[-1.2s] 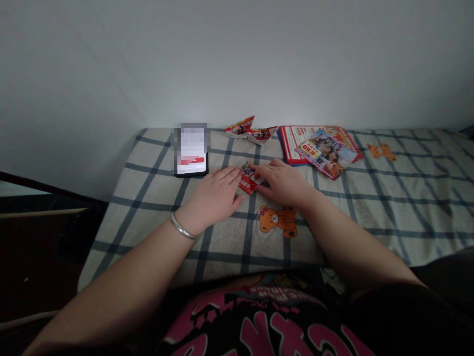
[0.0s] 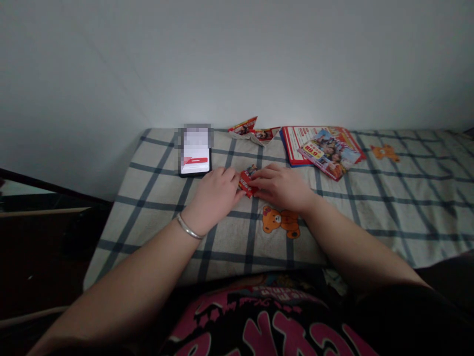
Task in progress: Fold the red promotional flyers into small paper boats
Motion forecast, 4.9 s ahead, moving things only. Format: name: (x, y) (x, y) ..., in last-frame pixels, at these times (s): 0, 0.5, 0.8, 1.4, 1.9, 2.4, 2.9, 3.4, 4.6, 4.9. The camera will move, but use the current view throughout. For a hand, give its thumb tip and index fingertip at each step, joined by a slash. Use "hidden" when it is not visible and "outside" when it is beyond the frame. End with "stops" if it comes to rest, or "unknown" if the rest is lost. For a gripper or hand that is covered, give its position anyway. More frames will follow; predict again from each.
left hand: (242, 192)/(238, 180) (244, 189)/(241, 187) (242, 186)/(242, 187) (242, 184)/(242, 188) (242, 185)/(241, 188) (243, 187)/(241, 189) (241, 186)/(239, 186) (232, 180)/(230, 186) (242, 187)/(242, 183) (242, 179)/(242, 184)
right hand: (255, 194)/(248, 186) (253, 192)/(254, 192) (253, 189)/(253, 188) (263, 184)/(265, 188) (273, 184)/(275, 187) (270, 182)/(265, 179) (256, 189)/(248, 173) (254, 187)/(252, 184) (256, 187)/(255, 189) (260, 184)/(261, 186)

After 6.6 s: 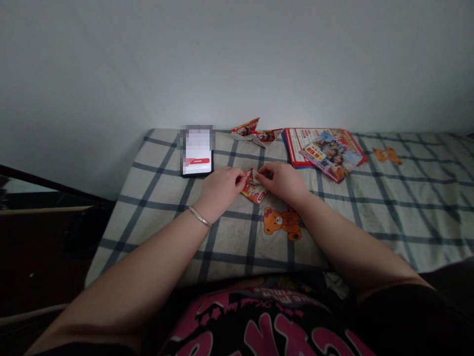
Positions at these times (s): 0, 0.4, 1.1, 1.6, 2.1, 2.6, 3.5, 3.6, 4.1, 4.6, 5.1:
left hand: (243, 178)/(241, 181) (244, 178)/(244, 175) (243, 179)/(249, 174) (249, 182)/(247, 174) (247, 180)/(246, 176) (247, 181)/(248, 175) stops
right hand: (256, 176)/(259, 178) (257, 174)/(259, 177) (258, 181)/(257, 179) (257, 185)/(255, 187) (260, 183)/(256, 188) (275, 182)/(264, 187) (280, 184)/(270, 185) (281, 184)/(271, 185) (261, 191)/(255, 191) (260, 192)/(251, 190) (267, 187)/(260, 188)

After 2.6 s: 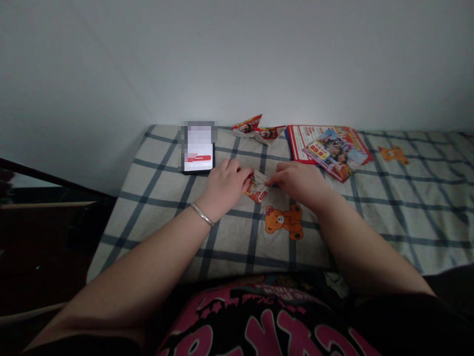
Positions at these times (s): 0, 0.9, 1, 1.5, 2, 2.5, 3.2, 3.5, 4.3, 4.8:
red folded paper flyer: (256, 186) (258, 186) (258, 186) (253, 187) (252, 187) (259, 184) (262, 184) (266, 184) (266, 182) (260, 182)
left hand: (249, 179)/(250, 172) (248, 178)/(250, 172) (248, 179)/(250, 172) (246, 179)/(250, 171) (240, 180)/(249, 172) (238, 181)/(251, 170) (249, 192)/(247, 193) (248, 192)/(251, 190) (249, 192)/(250, 189) (248, 185)/(254, 170)
right hand: (277, 180)/(266, 185) (282, 183)/(272, 184) (283, 183)/(273, 183) (263, 190)/(257, 189) (262, 190)/(252, 188) (269, 186)/(262, 187) (274, 185)/(267, 187) (280, 181)/(275, 183) (284, 177)/(286, 178) (272, 176)/(274, 173)

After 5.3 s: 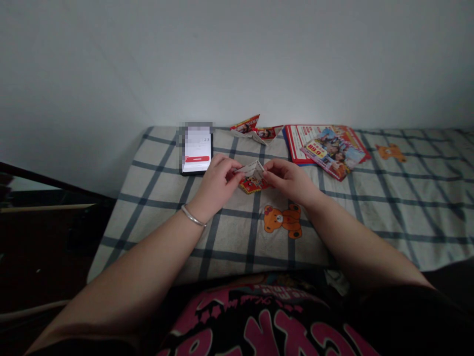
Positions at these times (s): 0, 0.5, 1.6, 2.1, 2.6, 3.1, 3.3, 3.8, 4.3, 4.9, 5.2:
red folded paper flyer: (253, 177) (254, 175) (258, 186) (257, 184) (254, 182) (254, 181) (255, 179) (255, 180) (256, 181) (255, 180) (252, 178)
left hand: (240, 175)/(240, 170) (237, 173)/(242, 173) (252, 200)/(249, 184) (242, 189)/(246, 182) (246, 192)/(244, 191) (246, 189)/(241, 190) (245, 185)/(240, 188) (245, 185)/(241, 186) (245, 186)/(240, 189) (245, 186)/(240, 188) (241, 184)/(240, 185)
right hand: (261, 175)/(262, 177) (268, 177)/(263, 178) (273, 190)/(257, 179) (263, 199)/(255, 178) (265, 190)/(262, 188) (266, 186)/(266, 189) (266, 183)/(268, 185) (265, 184)/(266, 185) (273, 186)/(274, 188) (272, 181)/(268, 178) (261, 179)/(261, 183)

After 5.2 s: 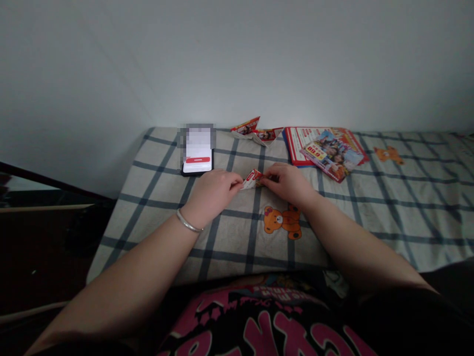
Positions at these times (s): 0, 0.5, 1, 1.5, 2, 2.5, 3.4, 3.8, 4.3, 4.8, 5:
right hand: (261, 180)/(261, 184) (261, 180)/(263, 182) (261, 180)/(263, 182) (262, 180)/(264, 182) (262, 180)/(265, 182) (262, 181)/(265, 182) (260, 186)/(256, 182) (260, 186)/(256, 184) (262, 186)/(263, 187) (270, 186)/(271, 188) (266, 184)/(272, 187)

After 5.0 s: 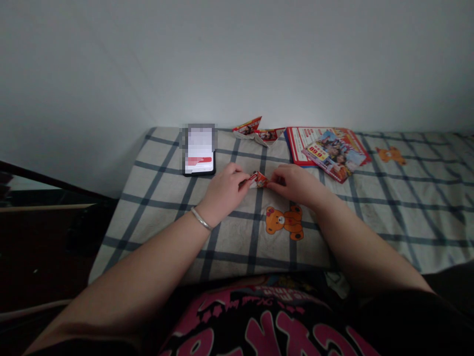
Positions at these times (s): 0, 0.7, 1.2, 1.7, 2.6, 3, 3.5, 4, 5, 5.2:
left hand: (251, 180)/(249, 182) (251, 180)/(254, 176) (250, 181)/(251, 179) (251, 178)/(251, 174) (253, 181)/(253, 175) (253, 185)/(254, 174) (253, 184)/(253, 172) (251, 187)/(247, 186) (247, 176)/(250, 173) (245, 177)/(249, 167)
right hand: (268, 184)/(273, 188) (262, 183)/(261, 181) (262, 185)/(260, 184) (260, 184)/(255, 178) (264, 183)/(258, 184) (265, 186)/(257, 187) (264, 183)/(259, 174) (261, 185)/(262, 186) (261, 180)/(259, 169) (262, 180)/(258, 170)

